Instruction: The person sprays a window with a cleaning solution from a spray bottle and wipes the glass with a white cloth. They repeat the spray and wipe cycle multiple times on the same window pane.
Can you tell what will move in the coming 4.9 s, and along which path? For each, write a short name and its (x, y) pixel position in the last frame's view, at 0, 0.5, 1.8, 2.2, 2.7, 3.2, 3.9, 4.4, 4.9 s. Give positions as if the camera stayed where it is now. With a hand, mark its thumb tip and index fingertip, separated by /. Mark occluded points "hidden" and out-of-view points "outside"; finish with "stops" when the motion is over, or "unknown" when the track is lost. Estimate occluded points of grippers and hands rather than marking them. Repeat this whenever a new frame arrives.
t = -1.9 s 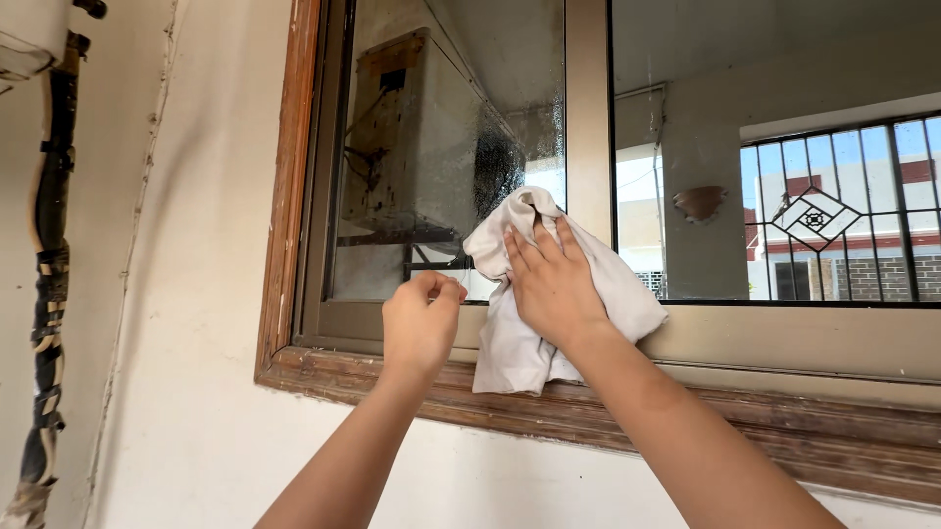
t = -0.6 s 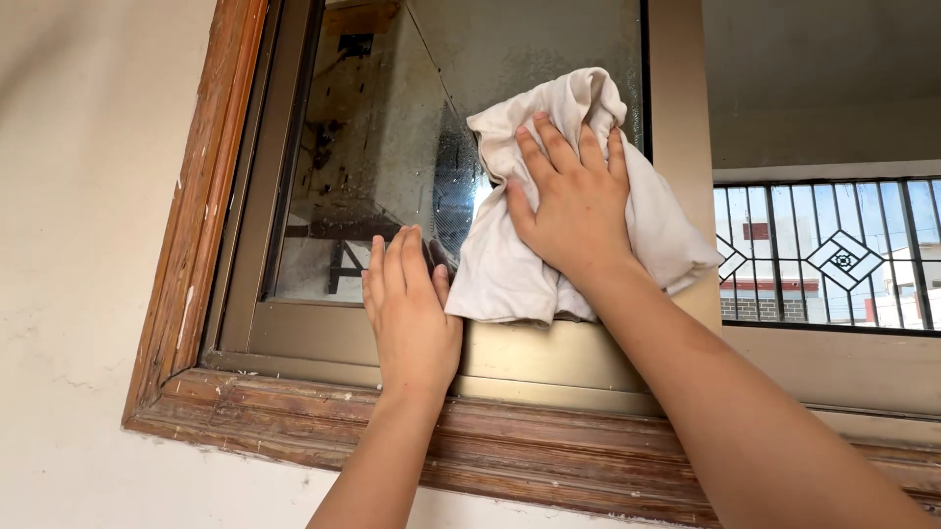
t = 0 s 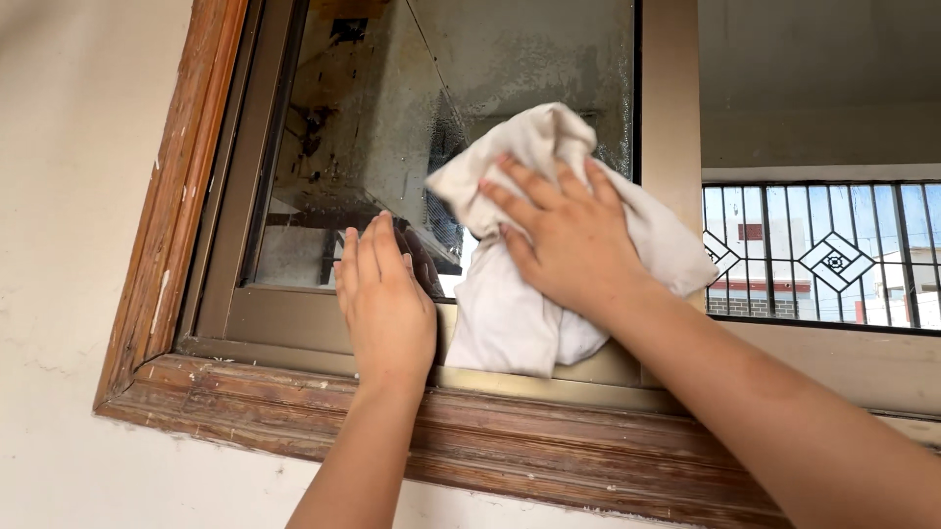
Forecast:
white cloth: (559, 242) (530, 175) (521, 156) (456, 148) (370, 197) (523, 232) (521, 214) (392, 164) (345, 183)
left hand: (402, 269)/(384, 219) (396, 260)/(367, 208) (392, 251)/(385, 205) (379, 257)/(367, 204) (380, 254)/(360, 206) (363, 236)/(341, 200) (280, 232)/(252, 198) (275, 230)/(245, 195) (278, 226)/(247, 190)
right hand: (507, 230)/(488, 184) (482, 155)/(482, 108) (471, 142)/(473, 95) (403, 144)/(402, 101) (325, 231)/(307, 186) (471, 228)/(454, 183) (466, 203)/(459, 155) (345, 163)/(350, 114) (290, 207)/(296, 150)

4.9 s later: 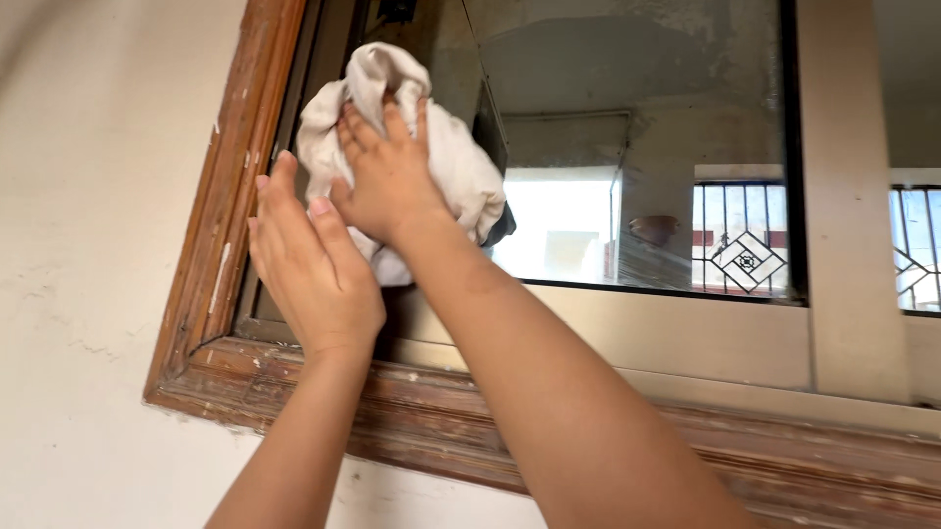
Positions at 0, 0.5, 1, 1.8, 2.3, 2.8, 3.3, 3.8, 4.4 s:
white cloth: (397, 159) (485, 220) (649, 185) (499, 159) (514, 267) (705, 318) (823, 226) (872, 22) (850, 183)
left hand: (325, 202)/(290, 157) (415, 246)/(358, 163) (444, 192)/(415, 137) (412, 186)/(390, 134) (467, 221)/(444, 159) (672, 273)/(630, 191) (736, 200)/(706, 131) (780, 165)/(752, 72) (723, 179)/(690, 96)
right hand: (335, 184)/(344, 119) (432, 224)/(418, 167) (589, 182)/(584, 112) (442, 167)/(447, 96) (440, 297)/(430, 223) (631, 329)/(622, 243) (714, 247)/(761, 135) (748, 80)/outside (753, 220)/(793, 105)

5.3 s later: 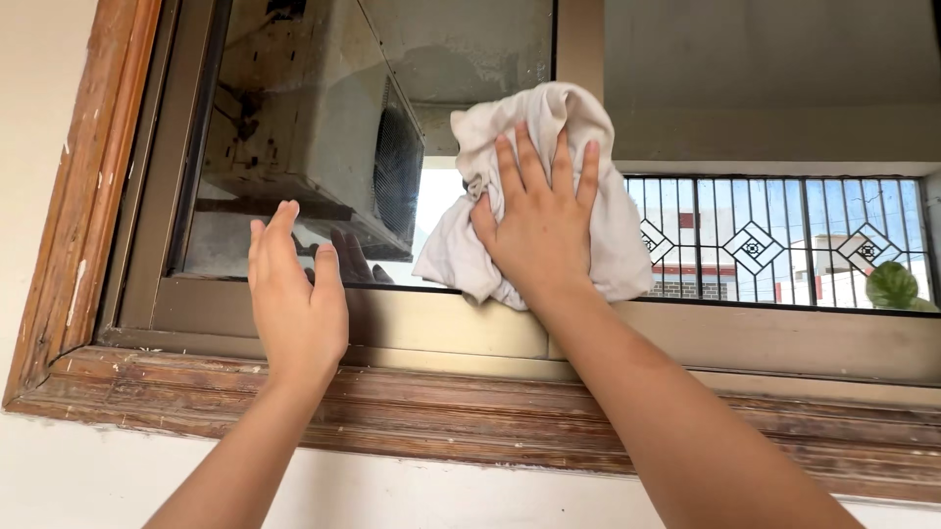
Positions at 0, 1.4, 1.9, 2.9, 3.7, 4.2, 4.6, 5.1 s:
white cloth: (537, 198) (409, 135) (313, 171) (464, 188) (382, 143) (316, 135) (266, 164) (274, 194)
left hand: (324, 250)/(293, 207) (260, 222)/(211, 180) (261, 228)/(220, 181) (268, 232)/(238, 187) (212, 227)/(165, 182) (211, 223)/(168, 192) (207, 219)/(174, 186) (227, 230)/(196, 187)
right hand: (483, 201)/(507, 137) (347, 122)/(377, 73) (245, 184)/(270, 133) (409, 190)/(425, 136) (328, 138)/(357, 89) (258, 138)/(286, 86) (192, 181)/(210, 127) (217, 229)/(213, 177)

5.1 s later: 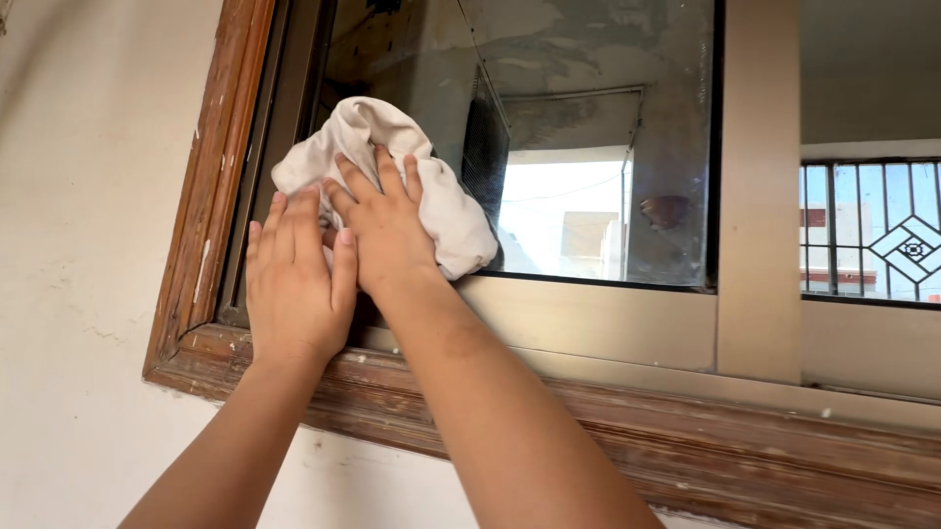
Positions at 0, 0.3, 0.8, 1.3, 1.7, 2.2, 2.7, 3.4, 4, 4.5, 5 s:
white cloth: (385, 191) (457, 192) (632, 238) (778, 358) outside hidden hidden hidden hidden hidden hidden
left hand: (344, 233)/(315, 187) (422, 243)/(383, 184) (602, 309)/(542, 229) (746, 310)/(607, 242) outside/(815, 299) unknown
right hand: (333, 230)/(329, 176) (395, 233)/(390, 180) (559, 269)/(547, 213) (754, 276)/(758, 222) outside unknown

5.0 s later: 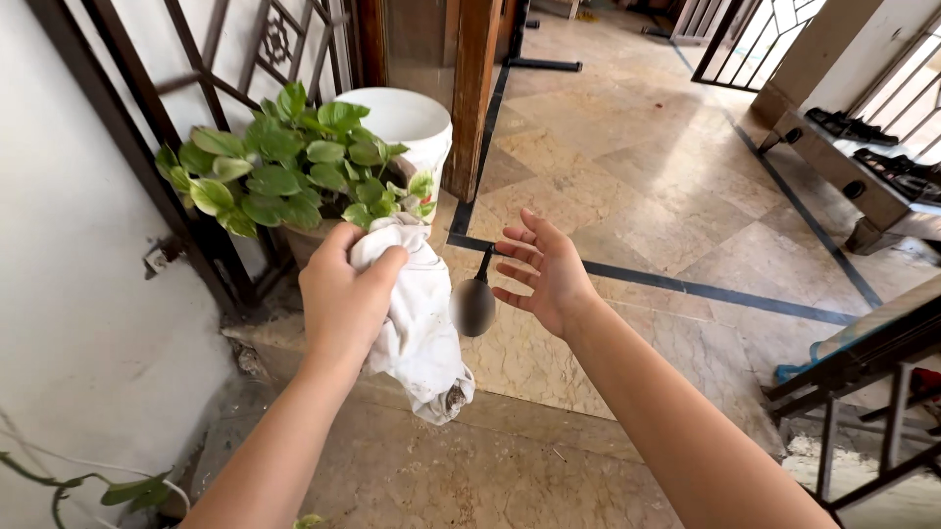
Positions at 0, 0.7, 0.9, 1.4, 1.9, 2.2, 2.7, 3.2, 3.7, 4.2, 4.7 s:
white cloth: (415, 316) (423, 312) (423, 316) (424, 327) (413, 319) (421, 306) (402, 185) outside hidden hidden hidden
dark translucent spray bottle: (473, 300) (473, 300) (482, 280) (486, 279) (594, 63) hidden hidden hidden hidden hidden hidden
left hand: (399, 252)/(382, 246) (413, 265)/(394, 262) (413, 270)/(396, 270) (416, 276)/(387, 260) (441, 245)/(400, 209) (480, 212)/(402, 123) outside outside unknown
right hand: (528, 216)/(509, 236) (481, 228)/(498, 231) (481, 242)/(494, 238) (492, 252)/(490, 246) (461, 161)/(477, 127) (446, 75)/(482, 31) outside unknown

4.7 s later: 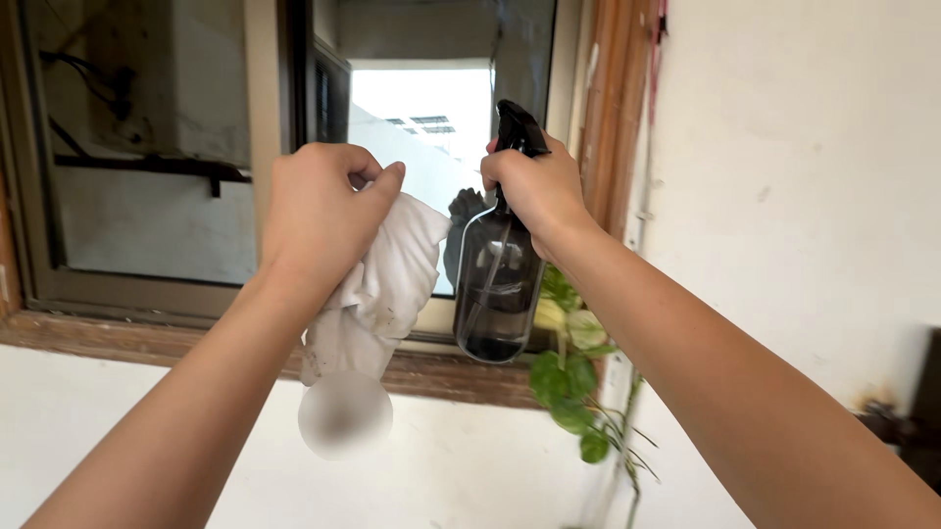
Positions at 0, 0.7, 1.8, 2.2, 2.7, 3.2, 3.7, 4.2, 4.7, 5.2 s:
white cloth: (375, 294) (252, 199) (108, 126) (42, 127) outside outside (14, 166) (180, 184) (320, 247) (465, 319)
dark translucent spray bottle: (498, 262) (432, 208) (336, 131) (278, 135) (220, 150) (188, 161) (289, 149) (417, 173) (449, 233) (594, 311)
left hand: (397, 172)/(380, 183) (282, 64)/(269, 78) outside/(110, 7) outside/(39, 4) outside outside (19, 12)/outside (201, 53)/(190, 72) (352, 131)/(343, 147) (523, 201)/(506, 216)
right hand: (489, 172)/(491, 160) (422, 137)/(431, 138) (321, 48)/(325, 54) (236, 46)/(244, 57) (161, 54)/(171, 65) (124, 65)/(136, 71) (260, 75)/(271, 77) (396, 98)/(403, 105) (428, 152)/(432, 146) (575, 211)/(578, 209)

